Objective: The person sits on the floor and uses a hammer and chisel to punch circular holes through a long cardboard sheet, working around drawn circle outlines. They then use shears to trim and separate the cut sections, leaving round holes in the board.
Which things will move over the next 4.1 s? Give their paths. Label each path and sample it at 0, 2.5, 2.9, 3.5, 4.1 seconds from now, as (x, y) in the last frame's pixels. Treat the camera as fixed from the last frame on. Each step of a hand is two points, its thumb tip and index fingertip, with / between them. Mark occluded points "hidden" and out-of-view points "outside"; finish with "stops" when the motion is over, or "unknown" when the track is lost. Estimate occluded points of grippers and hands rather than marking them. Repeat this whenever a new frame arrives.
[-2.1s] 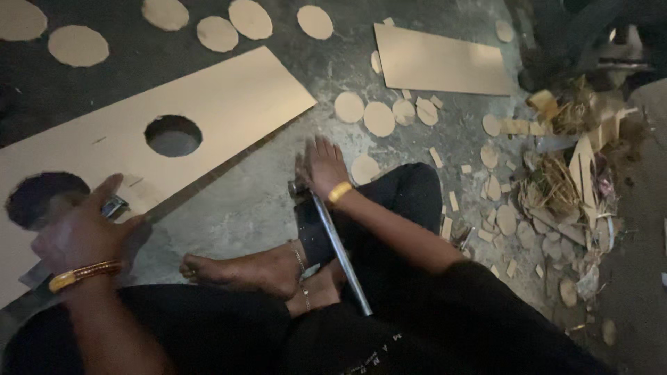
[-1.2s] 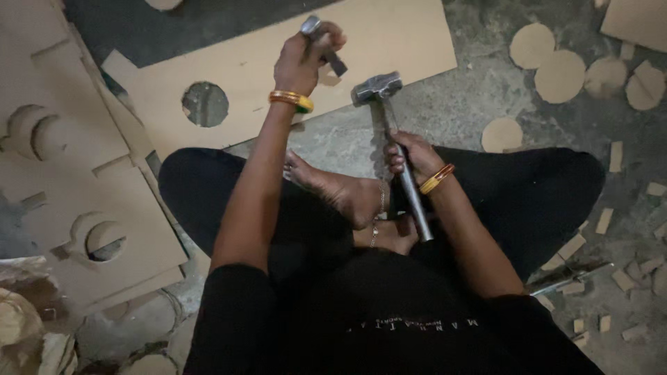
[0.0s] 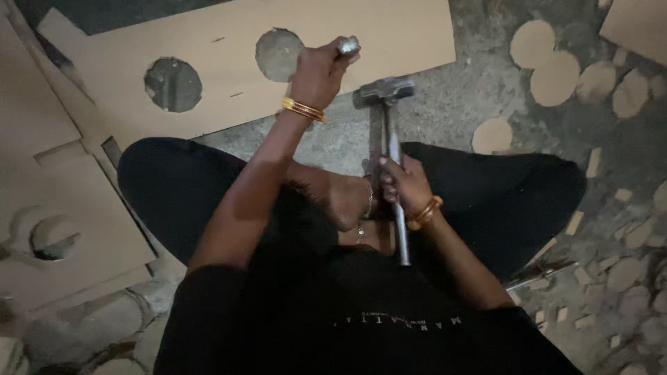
long cardboard sheet with round holes: (266, 57) (266, 57) (266, 57) (233, 53) (229, 66)
steel hammer: (393, 151) hidden (446, 152) (418, 135) (390, 136)
flat steel chisel: (344, 52) hidden (320, 1) (244, 85) (260, 30)
right hand: (384, 157)/(389, 165) outside/(516, 8) (435, 162)/(436, 175) (406, 149)/(413, 160) (376, 140)/(381, 149)

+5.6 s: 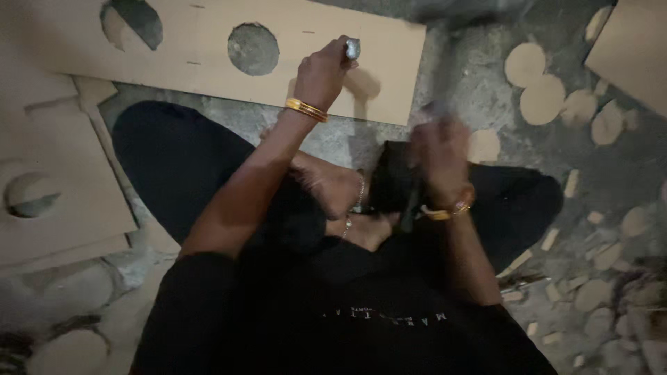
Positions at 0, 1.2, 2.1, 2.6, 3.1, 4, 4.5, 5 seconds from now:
steel hammer: (438, 115) (388, 154) (569, 81) (395, 160) (392, 161) (430, 107) (396, 162) (597, 108)
flat steel chisel: (349, 52) (315, 36) (366, 45) (322, 28) (319, 25) (372, 27) (332, 24) (381, 23)
left hand: (351, 60)/(346, 41) (321, 38)/(325, 34) (362, 47)/(362, 36) (317, 19)/(319, 17) (326, 23)/(331, 22) (364, 29)/(364, 19) (325, 13)/(322, 5) (383, 27)/(375, 26)
right hand: (427, 121)/(430, 131) (374, 161)/(380, 164) (522, 81)/(535, 78) (382, 164)/(388, 171) (379, 166)/(386, 173) (418, 105)/(437, 89) (382, 168)/(388, 173) (567, 91)/(584, 85)

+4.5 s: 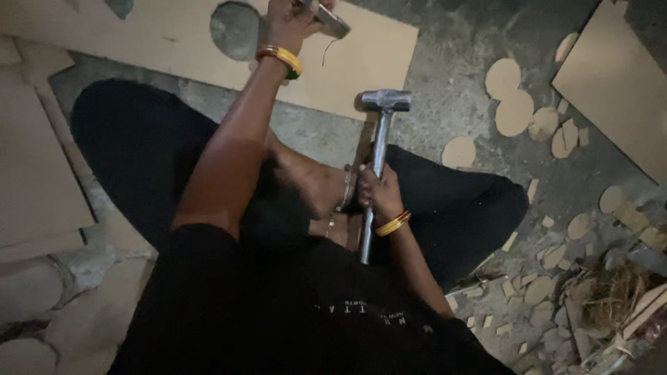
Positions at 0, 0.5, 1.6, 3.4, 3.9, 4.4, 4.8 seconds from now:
steel hammer: (377, 161) (577, 130) (396, 143) hidden (418, 152) (387, 171) (397, 170)
flat steel chisel: (323, 15) (372, 19) (362, 24) (386, 40) (386, 49) (366, 62) (387, 64)
left hand: (316, 1)/outside (374, 24)/(366, 22) (364, 22)/(370, 27) (412, 43)/(388, 44) (410, 44)/(387, 49) (384, 51)/(378, 58) (415, 68)/(393, 67)
right hand: (363, 167)/(369, 172) (552, 112)/(566, 107) (380, 157)/(383, 163) (564, 141)/(561, 151) (397, 167)/(404, 170) (375, 181)/(380, 188) (555, 184)/(551, 176)

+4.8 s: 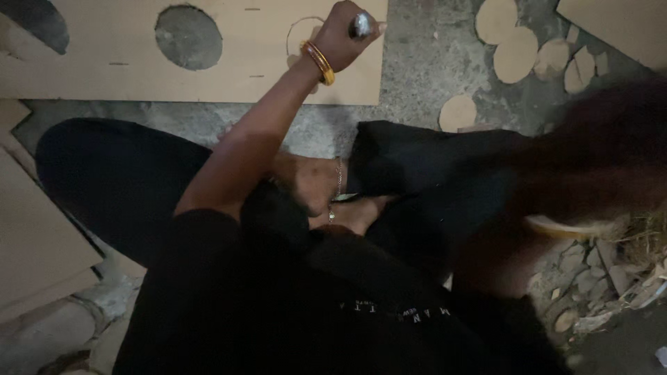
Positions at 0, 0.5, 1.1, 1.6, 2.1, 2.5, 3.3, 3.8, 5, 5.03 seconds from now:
steel hammer: (390, 143) (405, 139) (409, 132) (504, 122) (381, 152) (463, 123) (381, 156) (382, 154) (374, 149) (372, 149)
flat steel chisel: (359, 27) (329, 17) (355, 26) (363, 44) (358, 43) (354, 42) (328, 43) (348, 48) (243, 23) (240, 31)
left hand: (390, 25)/(367, 29) (369, 30)/(361, 27) (382, 29)/(369, 33) (390, 46)/(371, 50) unknown
right hand: (562, 134)/(557, 125) (387, 153)/(390, 167) (399, 145)/(397, 158) (440, 122)/(452, 123) (371, 160)/(374, 175) (451, 149)/(437, 165) (373, 164)/(376, 181) (380, 162)/(378, 179) (370, 152)/(364, 164) (369, 152)/(362, 162)

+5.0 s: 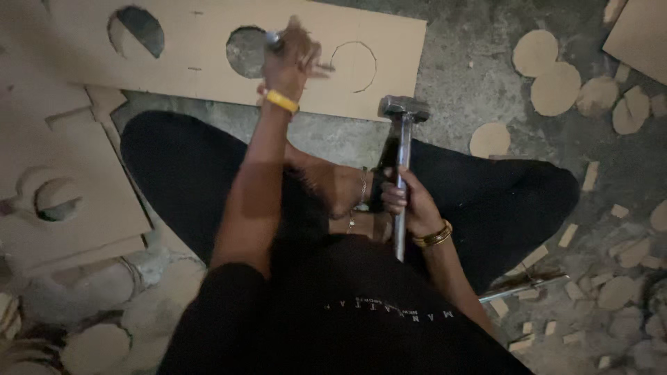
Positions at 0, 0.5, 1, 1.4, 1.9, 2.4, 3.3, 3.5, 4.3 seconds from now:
steel hammer: (402, 167) (398, 171) (418, 138) (565, 44) (410, 168) (438, 133) (409, 174) (405, 173) (624, 164)
flat steel chisel: (297, 53) (301, 58) (337, 61) (353, 64) (323, 44) (338, 60) (336, 67) (325, 69) (369, 79)
left hand: (282, 17)/(290, 46) (301, 28)/(290, 62) (359, 54)/(350, 60) (381, 57)/(367, 67) (324, 20)/(336, 27) (362, 41)/(355, 62) (341, 22)/(340, 41) (328, 19)/(323, 47) (383, 55)/(374, 76)
right hand: (399, 170)/(391, 179) (393, 176)/(389, 185) (407, 155)/(410, 165) (554, 111)/(559, 104) (401, 174)/(408, 186) (423, 156)/(425, 173) (402, 186)/(409, 199) (398, 184)/(398, 193) (663, 183)/(637, 172)

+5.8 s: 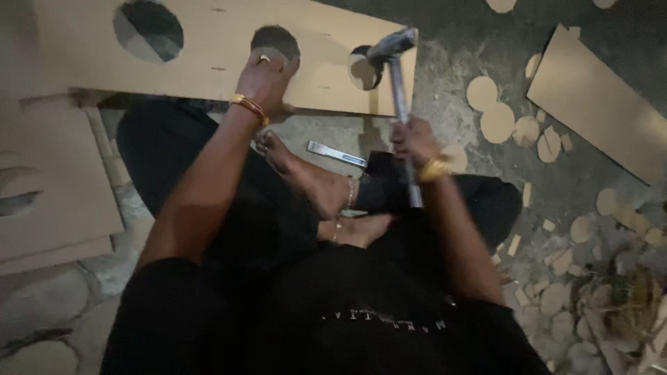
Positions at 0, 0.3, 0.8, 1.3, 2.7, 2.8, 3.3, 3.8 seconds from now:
long cardboard sheet with round holes: (250, 50) (244, 36) (299, 59) (352, 152) (415, 187) (416, 188) (414, 188) (410, 186)
steel hammer: (401, 104) (492, 146) (513, 212) (513, 212) hidden hidden hidden hidden
large metal shears: (477, 296) (477, 296) (477, 296) (484, 314) (487, 288) (489, 288) (491, 286) (472, 280)
left hand: (292, 113)/(290, 63) (278, 103)/(273, 55) (282, 144)/(282, 90) (320, 218)/(333, 161) (395, 242)/(416, 195) stops
right hand: (394, 122)/(395, 126) (481, 151)/(480, 156) (494, 280)/(503, 281) (425, 299)/(428, 304) (417, 316)/(413, 300) (419, 315)/(411, 301) (420, 316)/(410, 305) (408, 303)/(403, 318)

